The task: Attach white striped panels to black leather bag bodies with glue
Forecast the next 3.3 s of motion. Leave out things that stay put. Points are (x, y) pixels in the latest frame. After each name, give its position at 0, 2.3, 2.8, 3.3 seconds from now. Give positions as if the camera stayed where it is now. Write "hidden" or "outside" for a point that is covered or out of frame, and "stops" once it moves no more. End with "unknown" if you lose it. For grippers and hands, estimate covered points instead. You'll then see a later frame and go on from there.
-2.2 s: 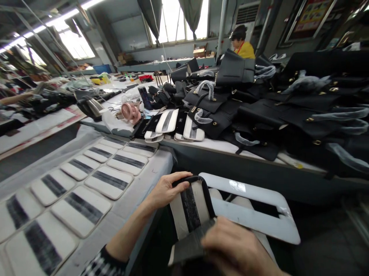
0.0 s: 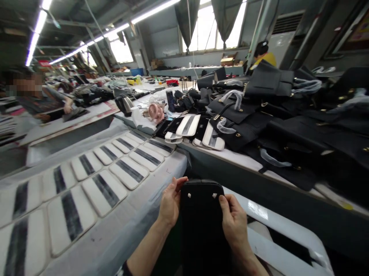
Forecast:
black leather base panels with metal studs: (203, 234) hidden hidden (168, 236)

